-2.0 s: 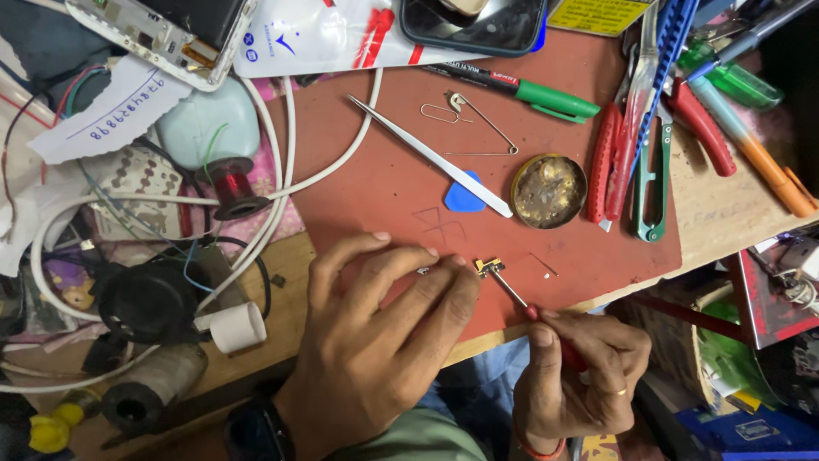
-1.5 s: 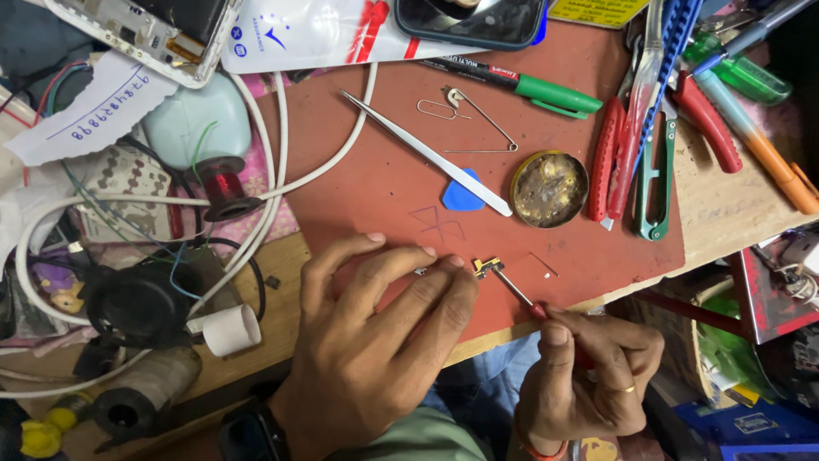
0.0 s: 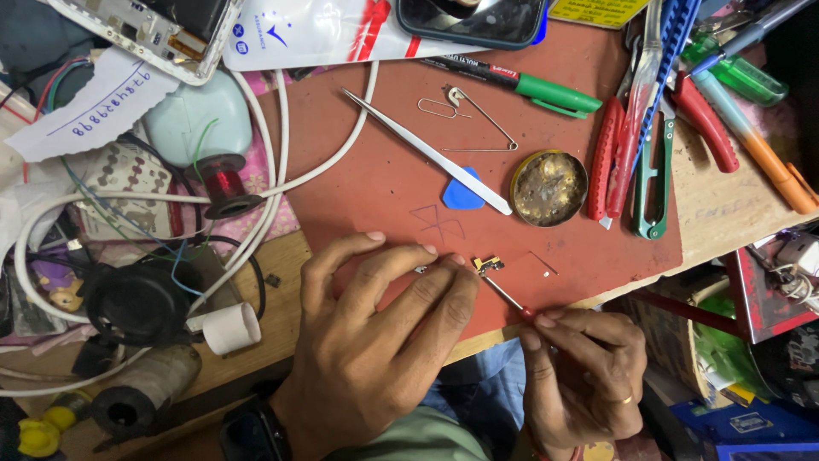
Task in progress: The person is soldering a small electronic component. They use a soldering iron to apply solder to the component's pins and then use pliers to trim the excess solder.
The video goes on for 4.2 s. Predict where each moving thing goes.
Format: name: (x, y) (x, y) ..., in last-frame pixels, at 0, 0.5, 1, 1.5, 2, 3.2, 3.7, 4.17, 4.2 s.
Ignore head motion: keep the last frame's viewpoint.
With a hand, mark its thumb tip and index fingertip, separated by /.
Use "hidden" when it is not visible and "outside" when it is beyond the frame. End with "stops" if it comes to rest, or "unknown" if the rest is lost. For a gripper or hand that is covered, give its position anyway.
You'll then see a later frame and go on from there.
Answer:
red-handled screwdriver: (534, 320) (533, 320) (540, 316) (543, 317) (541, 317) (570, 120) stops
left hand: (461, 299)/(460, 266) (460, 304)/(459, 265) (459, 302)/(460, 267) (461, 300)/(461, 267) (459, 304)/(462, 266) (448, 304)/(463, 266) (241, 351)/(246, 321) (260, 419)/(266, 367) (260, 413)/(262, 360)

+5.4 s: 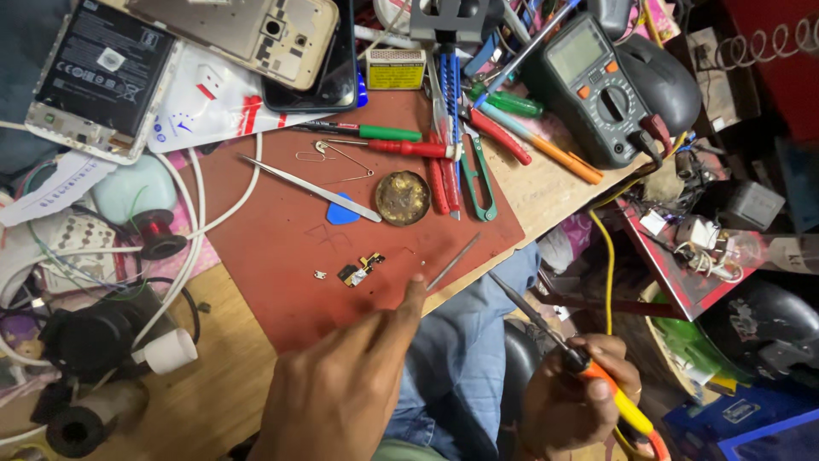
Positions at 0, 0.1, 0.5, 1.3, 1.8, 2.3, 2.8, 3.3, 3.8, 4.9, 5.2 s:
flat metal file: (433, 282) (426, 282) (424, 281) (415, 280) (414, 280) (415, 279) (415, 279) (415, 278) (419, 282) (239, 314) (235, 307)
orange and yellow soldering iron: (584, 368) (572, 363) (551, 347) (526, 347) (526, 376) (537, 357) (530, 341) (511, 380) (555, 344) (554, 244) (552, 243)
left hand: (386, 348)/(407, 288) (386, 339)/(400, 287) (391, 333)/(399, 280) (392, 318)/(390, 302) (391, 314)/(385, 310) (391, 317)/(387, 311) (396, 317)/(388, 310) (396, 318)/(387, 309) (385, 337)/(390, 291) (234, 343)/(221, 316) (258, 325)/(233, 300)
right hand: (605, 387)/(599, 362) (582, 384)/(584, 358) (544, 375)/(562, 365) (522, 372)/(542, 354) (516, 411)/(520, 403) (531, 372)/(542, 369) (547, 365)/(549, 343) (511, 385)/(524, 378) (592, 363)/(568, 347) (559, 240)/(570, 229) (573, 243)/(583, 242)

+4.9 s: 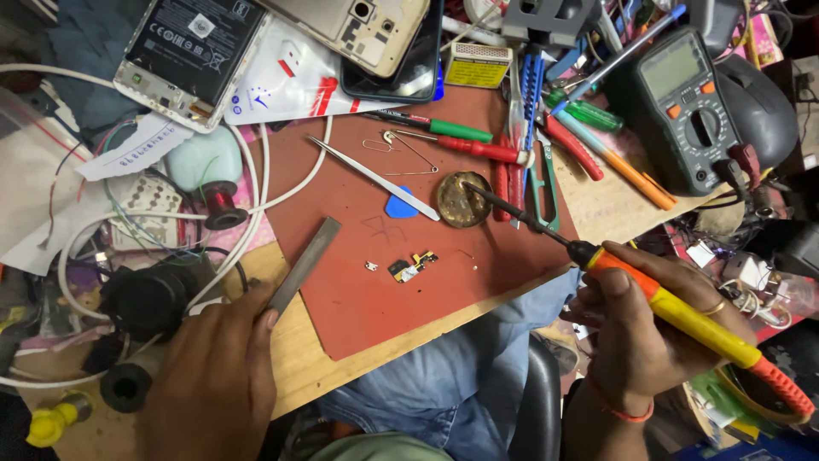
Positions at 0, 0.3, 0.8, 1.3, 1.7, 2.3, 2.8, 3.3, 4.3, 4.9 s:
flat metal file: (284, 293) (285, 287) (255, 330) stops
orange and yellow soldering iron: (612, 266) (607, 265) (674, 310) (620, 343) (612, 388) (582, 363) (593, 375) (588, 367) (586, 362) (581, 359)
left hand: (271, 320)/(262, 292) (298, 306)/(278, 279) (414, 286)/(406, 249) (396, 280)/(399, 257) (394, 274)/(397, 253) (396, 276)/(398, 250) stops
right hand: (621, 263)/(631, 253) (632, 268)/(640, 268) (687, 323)/(691, 299) (653, 325)/(656, 321) (664, 368)/(663, 354) (619, 333)/(629, 349) (626, 355)/(627, 349) (610, 354)/(614, 350) (604, 328)/(613, 334) (580, 314)/(617, 332)

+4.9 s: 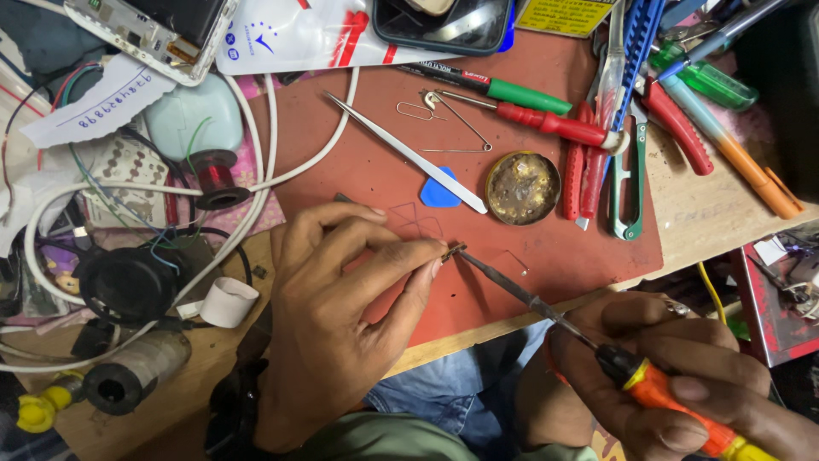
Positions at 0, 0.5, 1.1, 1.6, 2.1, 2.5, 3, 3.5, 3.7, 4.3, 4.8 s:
right hand: (631, 320)/(671, 343) (613, 345)/(638, 342) (594, 340)/(661, 368) (680, 351)/(682, 359) (665, 397)/(666, 380) (717, 410)/(695, 372) (724, 355)/(711, 357) (669, 404)/(670, 398) (678, 405)/(683, 388) (685, 425)/(668, 380) (670, 421)/(663, 382)

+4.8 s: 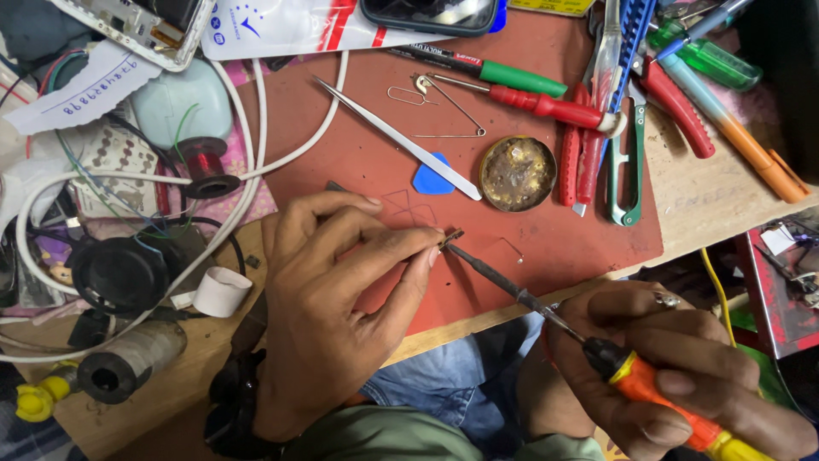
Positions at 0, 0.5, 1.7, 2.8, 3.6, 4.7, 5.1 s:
right hand: (671, 411)/(665, 372) (706, 388)/(708, 392) (675, 410)/(680, 371) (672, 387)/(683, 364) (674, 384)/(675, 364) (679, 416)/(675, 377) (674, 406)/(668, 369)

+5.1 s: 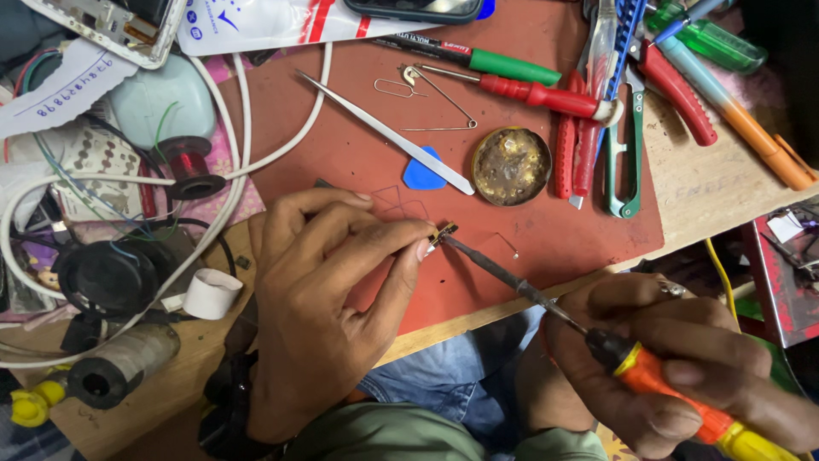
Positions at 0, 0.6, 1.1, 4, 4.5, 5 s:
orange and yellow soldering iron: (617, 353) (612, 354) (682, 358) hidden hidden hidden
left hand: (418, 248)/(422, 223) (419, 249)/(423, 225) (415, 241)/(416, 222) (25, 46)/(3, 21) outside (210, 348)/(204, 317)
right hand: (676, 400)/(671, 362) (677, 410)/(675, 376) (734, 331)/(807, 356) unknown

